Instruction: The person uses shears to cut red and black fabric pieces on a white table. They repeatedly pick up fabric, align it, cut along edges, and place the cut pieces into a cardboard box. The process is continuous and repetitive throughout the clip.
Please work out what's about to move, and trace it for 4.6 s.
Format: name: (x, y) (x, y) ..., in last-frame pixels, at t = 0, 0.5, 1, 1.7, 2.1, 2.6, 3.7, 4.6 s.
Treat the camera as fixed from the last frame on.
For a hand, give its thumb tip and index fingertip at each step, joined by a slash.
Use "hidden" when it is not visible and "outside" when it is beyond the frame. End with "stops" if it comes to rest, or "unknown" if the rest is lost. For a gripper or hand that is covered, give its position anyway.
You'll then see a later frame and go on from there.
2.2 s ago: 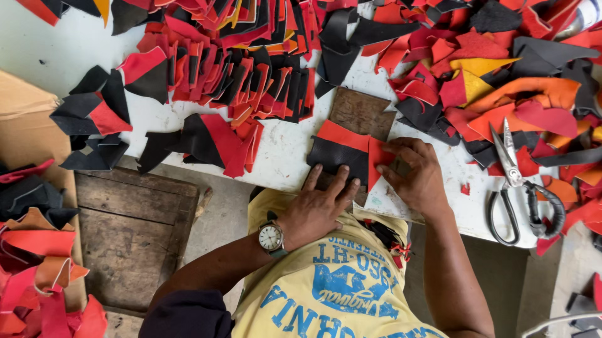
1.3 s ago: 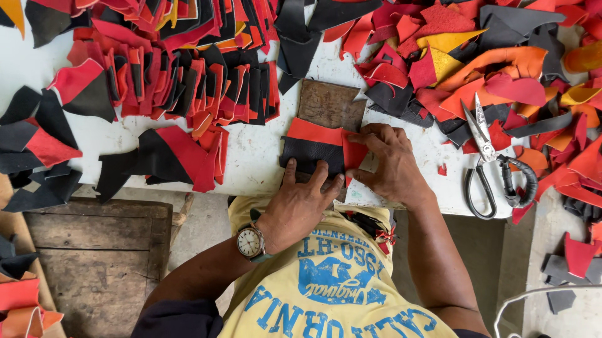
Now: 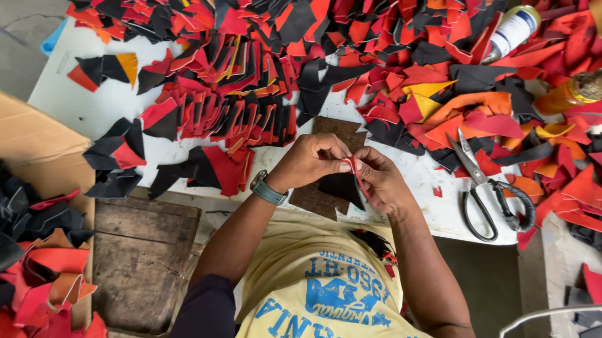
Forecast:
orange-red and black rectangular patch: (340, 182) (328, 178) (335, 170) (162, 114) (157, 113) (150, 113) stops
small stack of red and black patches: (220, 169) (220, 169) (220, 169) (220, 169) (220, 169) (220, 169) (238, 175) (267, 186)
left hand: (348, 167)/(341, 161) (340, 158)/(332, 155) (326, 168)/(327, 151) (163, 105)/(169, 89) (151, 99)/(140, 72) (179, 153)/(170, 140) (228, 204)/(225, 168) (255, 213)/(254, 172)
right hand: (360, 159)/(354, 158) (338, 175)/(342, 167) (349, 173)/(348, 160) (373, 193)/(374, 174) (367, 196)/(368, 183) (366, 193)/(368, 183) (365, 191)/(368, 183) (362, 194)/(364, 186)

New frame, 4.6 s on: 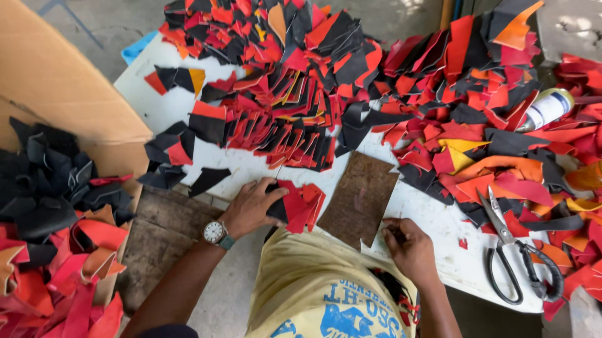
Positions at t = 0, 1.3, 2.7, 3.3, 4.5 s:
black-handled shears: (507, 239) (505, 232) (529, 270) (451, 249) (439, 242)
small stack of red and black patches: (296, 206) (314, 196) stops
orange-red and black pointed patch: hidden (352, 55) (381, 195) (416, 179) (426, 207)
left hand: (280, 230)/(287, 191) (347, 58)/(344, 55) (372, 195)/(368, 177) (403, 184)/(414, 175) (421, 217)/(443, 204)
right hand: (386, 232)/(389, 224) (484, 260)/(499, 247) (501, 292)/(491, 281) (424, 268)/(425, 267) (411, 260)/(412, 266)

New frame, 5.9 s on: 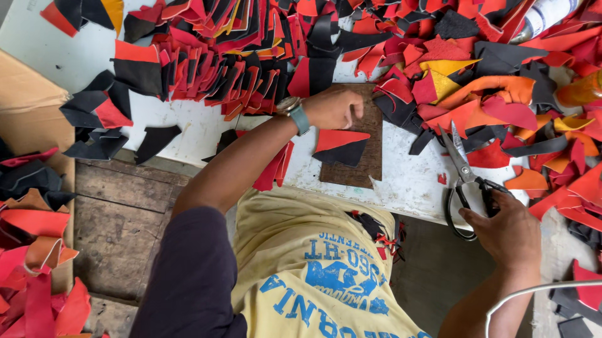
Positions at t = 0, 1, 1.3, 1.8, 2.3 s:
left hand: (349, 125)/(359, 114) (326, 167)/(347, 103) (324, 166)/(347, 105) (285, 96)/(284, 59) (317, 81)/(321, 66)
right hand: (462, 212)/(492, 194) (416, 224)/(416, 202) (370, 210)/(374, 180) (395, 204)/(398, 190) (396, 204)/(395, 196)

